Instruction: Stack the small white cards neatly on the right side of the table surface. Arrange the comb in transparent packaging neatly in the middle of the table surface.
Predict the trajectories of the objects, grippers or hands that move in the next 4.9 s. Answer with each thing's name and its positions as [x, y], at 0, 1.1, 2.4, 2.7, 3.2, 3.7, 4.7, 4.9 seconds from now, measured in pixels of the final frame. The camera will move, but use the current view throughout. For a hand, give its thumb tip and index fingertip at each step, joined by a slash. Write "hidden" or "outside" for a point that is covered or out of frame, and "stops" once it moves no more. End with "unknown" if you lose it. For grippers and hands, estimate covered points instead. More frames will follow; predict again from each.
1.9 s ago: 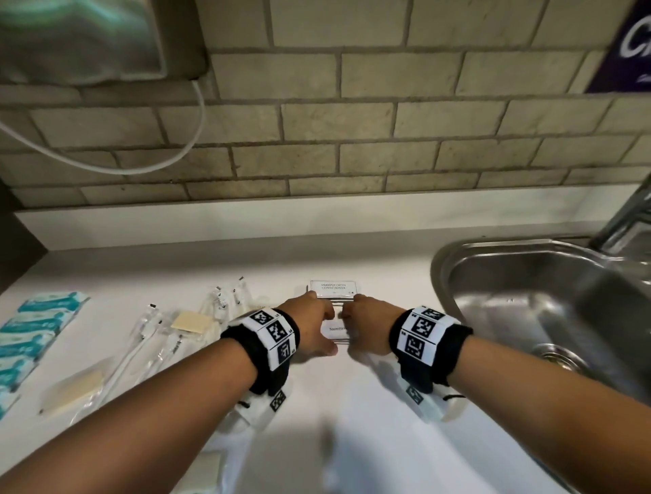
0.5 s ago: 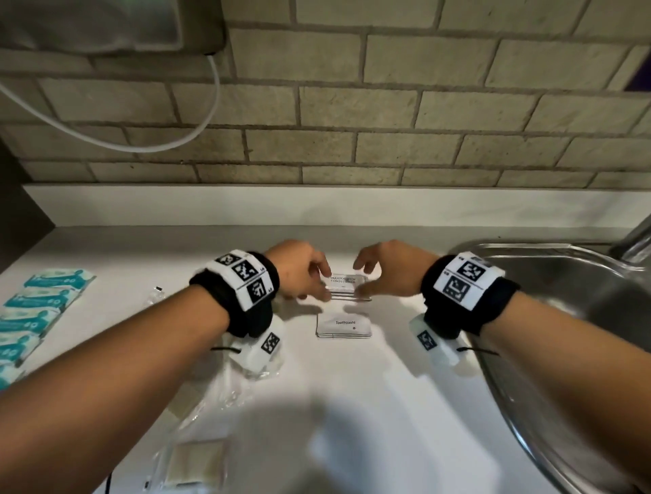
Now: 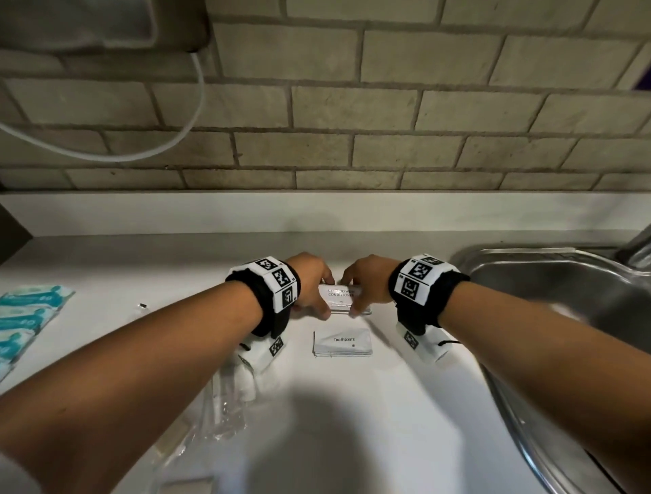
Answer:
wrapped beige soap bar: [172, 438] [172, 438] [172, 438] [172, 438] [159, 430] [130, 377] [89, 289] [94, 286]
wrapped beige soap bar: [188, 487] [188, 487] [188, 487] [188, 487] [188, 487] [149, 369] hidden hidden
wrapped beige soap bar: hidden hidden hidden hidden [260, 322] [260, 322] [260, 322] [242, 320]
left hand: [328, 316]/[330, 292] [326, 321]/[324, 299] [309, 314]/[315, 271] [225, 338]/[227, 321] [157, 442]/[168, 399] [124, 337]/[151, 330] [90, 282]/[104, 249] [98, 280]/[111, 249]
right hand: [351, 316]/[342, 286] [356, 321]/[355, 299] [354, 313]/[344, 269] [238, 394]/[236, 355] outside [160, 400]/[166, 352] [152, 427]/[190, 368] [155, 373]/[193, 381]

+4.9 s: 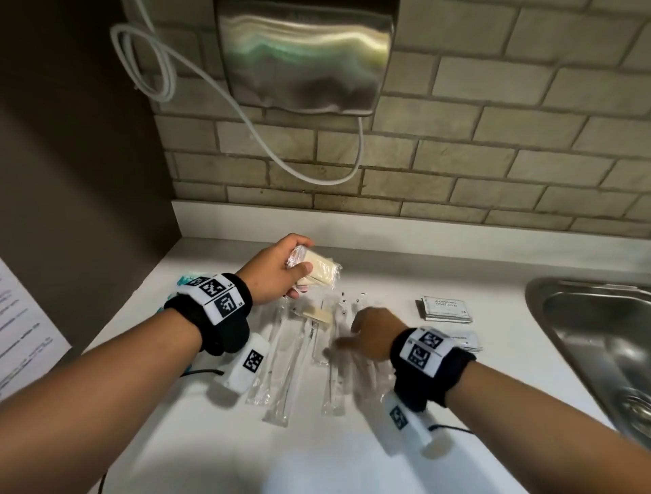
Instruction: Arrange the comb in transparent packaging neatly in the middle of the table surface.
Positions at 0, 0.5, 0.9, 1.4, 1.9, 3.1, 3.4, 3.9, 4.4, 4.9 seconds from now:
wrapped beige soap bar: [317, 268] [320, 258] [289, 253] [247, 256] [201, 271] [461, 416] [476, 436] [473, 416] [474, 424] [477, 425]
wrapped beige soap bar: [371, 315] [340, 303] [314, 294] hidden hidden hidden hidden hidden hidden hidden
wrapped beige soap bar: [317, 315] [317, 315] [317, 315] [299, 308] hidden hidden hidden hidden hidden hidden
left hand: [311, 265]/[315, 244] [309, 255]/[312, 243] [274, 247]/[278, 239] [234, 251]/[238, 241] [191, 265]/[199, 252] [459, 415]/[457, 382] [472, 435]/[460, 406] [451, 419]/[447, 400] [459, 434]/[449, 403] [458, 431]/[455, 407]
right hand: [332, 342]/[358, 351] [378, 318]/[376, 296] [323, 301]/[320, 279] [308, 317]/[305, 298] [243, 367]/[242, 350] [455, 448]/[459, 405] [474, 458]/[471, 414] [470, 434]/[464, 397] [472, 444]/[466, 412] [478, 451]/[469, 410]

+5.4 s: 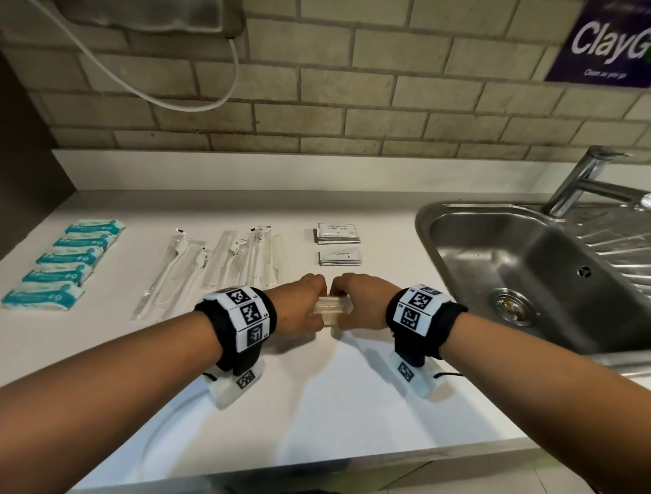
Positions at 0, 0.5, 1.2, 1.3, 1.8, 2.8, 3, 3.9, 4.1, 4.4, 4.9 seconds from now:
wrapped beige soap bar: [331, 309] [332, 306] [346, 284] [347, 282] [347, 283] hidden hidden hidden hidden hidden hidden
toothbrush in clear wrapper: [161, 274] [161, 274] [161, 274] [161, 274] [161, 274] [161, 274] [161, 274] [135, 268] [138, 278] [150, 270] [142, 249]
toothbrush in clear wrapper: [186, 282] [186, 282] [186, 282] [186, 282] [186, 282] [186, 282] [186, 282] [186, 282] [186, 282] [164, 268] [154, 235]
toothbrush in clear wrapper: [249, 257] [249, 257] [249, 257] [249, 257] [249, 257] [249, 257] [249, 257] [186, 221] [156, 216] [151, 219] [145, 214]
left hand: [323, 320]/[320, 300] [325, 313]/[323, 301] [343, 283]/[330, 267] [343, 282]/[328, 267] [342, 279]/[320, 265] [250, 268]/[225, 268] [271, 278]/[245, 277] [135, 257]/[127, 268] [146, 260]/[137, 254] [149, 271]/[155, 258] [177, 273]/[165, 270]
right hand: [336, 328]/[332, 302] [336, 325]/[336, 299] [357, 294]/[356, 274] [356, 292]/[358, 270] [357, 288]/[363, 287] [262, 267]/[281, 253] [277, 273]/[295, 260] [216, 234]/[230, 228] [192, 230]/[205, 225] [193, 236]/[207, 230] [195, 227]/[211, 221]

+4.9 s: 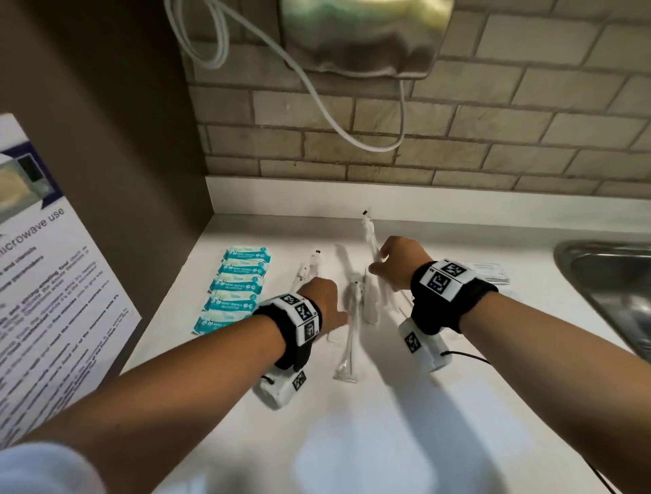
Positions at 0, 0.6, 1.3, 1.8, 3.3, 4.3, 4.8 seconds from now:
toothbrush in clear wrapper: [299, 280] [299, 280] hidden hidden [312, 296] [289, 294] [291, 289]
toothbrush in clear wrapper: [313, 268] [313, 268] [313, 268] hidden [325, 299] hidden hidden
toothbrush in clear wrapper: [350, 332] [358, 328] [335, 297] [334, 273] stops
toothbrush in clear wrapper: [377, 261] [398, 267] [385, 264] [353, 282] hidden hidden hidden
comb in clear wrapper: hidden hidden [334, 282] [315, 251] hidden hidden hidden
left hand: [349, 310]/[330, 304] [366, 303]/[353, 312] [336, 289]/[321, 305] [330, 256]/[317, 245] [314, 276]/[326, 273] [298, 289]/[284, 286] [296, 288]/[281, 274]
right hand: [374, 265]/[383, 258] [389, 272]/[396, 266] [374, 275]/[381, 267] [330, 291]/[349, 296] [349, 312]/[339, 280] [306, 295]/[310, 284] [313, 296]/[322, 282]

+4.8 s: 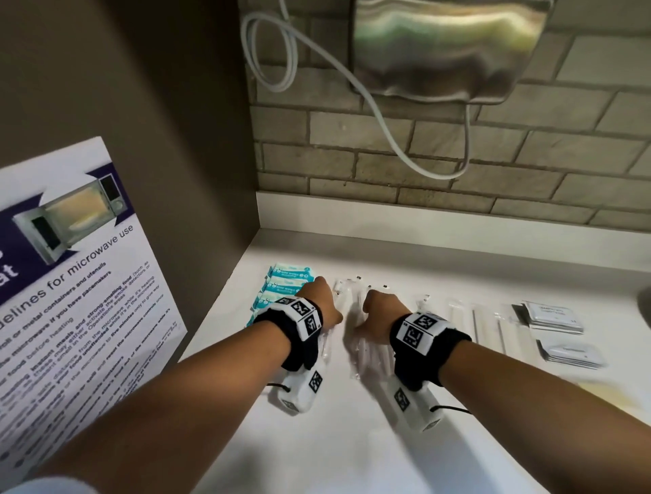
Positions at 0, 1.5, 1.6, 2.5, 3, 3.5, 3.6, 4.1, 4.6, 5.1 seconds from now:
toothbrush in clear wrapper: [334, 316] [327, 324] [332, 325] [320, 325] [319, 326] [336, 305] stops
toothbrush in clear wrapper: hidden [349, 325] [348, 326] [344, 327] [344, 327] [352, 298] stops
toothbrush in clear wrapper: [392, 313] [392, 313] [392, 313] [392, 313] [392, 313] [403, 339] [405, 338] [374, 336] [372, 336] [369, 305]
toothbrush in clear wrapper: hidden hidden hidden [397, 298] [397, 298] [411, 334] [411, 335] [390, 335] [393, 337] [394, 339]
toothbrush in clear wrapper: hidden [427, 305] [427, 305] [427, 305] [427, 305] [427, 305] [427, 305] [427, 305] [427, 305] [432, 345]
left hand: [339, 316]/[324, 299] [331, 322]/[332, 304] [328, 325]/[333, 303] [339, 350]/[334, 309] [339, 351]/[335, 308] [407, 350]/[398, 308] [415, 361]/[402, 316] [378, 368]/[374, 319] [388, 362]/[383, 314] [411, 372]/[395, 326]
right hand: [357, 327]/[367, 311] [351, 334]/[358, 311] [347, 338]/[356, 301] [349, 362]/[345, 313] [349, 361]/[342, 310] [415, 356]/[403, 306] [417, 366]/[402, 313] [392, 367]/[388, 327] [399, 365]/[393, 317] [444, 384]/[424, 334]

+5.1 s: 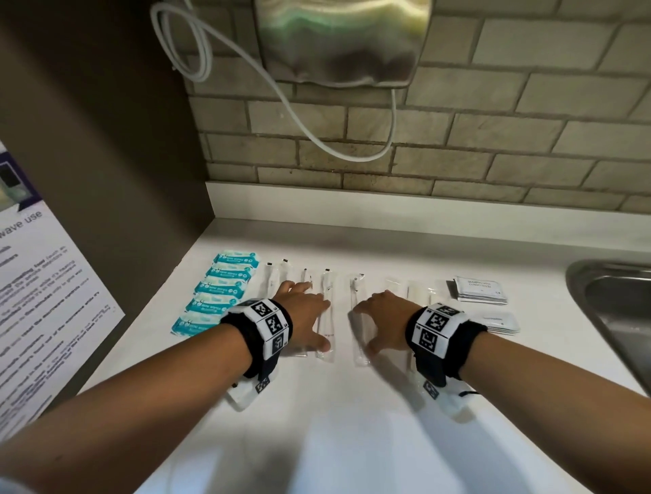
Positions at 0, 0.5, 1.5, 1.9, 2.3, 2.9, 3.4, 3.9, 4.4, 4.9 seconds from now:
toothbrush in clear wrapper: [325, 315] [326, 315] [328, 317] [327, 317] [327, 316] [332, 283] stops
toothbrush in clear wrapper: [359, 319] [350, 316] [349, 318] [350, 320] [350, 320] [352, 282] [352, 282] [352, 282] [352, 282] hidden
comb in clear wrapper: hidden hidden hidden hidden hidden [393, 302] [388, 320] [415, 297] [404, 317] [394, 306]
left hand: [334, 343]/[328, 303] [333, 344]/[327, 301] [334, 345]/[330, 301] [335, 346]/[330, 301] [342, 337]/[335, 296] [392, 341]/[389, 316] [397, 335]/[387, 331] [428, 313]/[408, 297] [414, 315]/[401, 305] [400, 297]/[399, 284]
right hand: [365, 353]/[355, 309] [352, 349]/[350, 315] [351, 352]/[349, 317] [352, 354]/[353, 326] [352, 339]/[349, 306] [406, 347]/[409, 324] [417, 319]/[408, 320] [412, 351]/[428, 347] [421, 351]/[425, 336] [423, 348]/[421, 342]

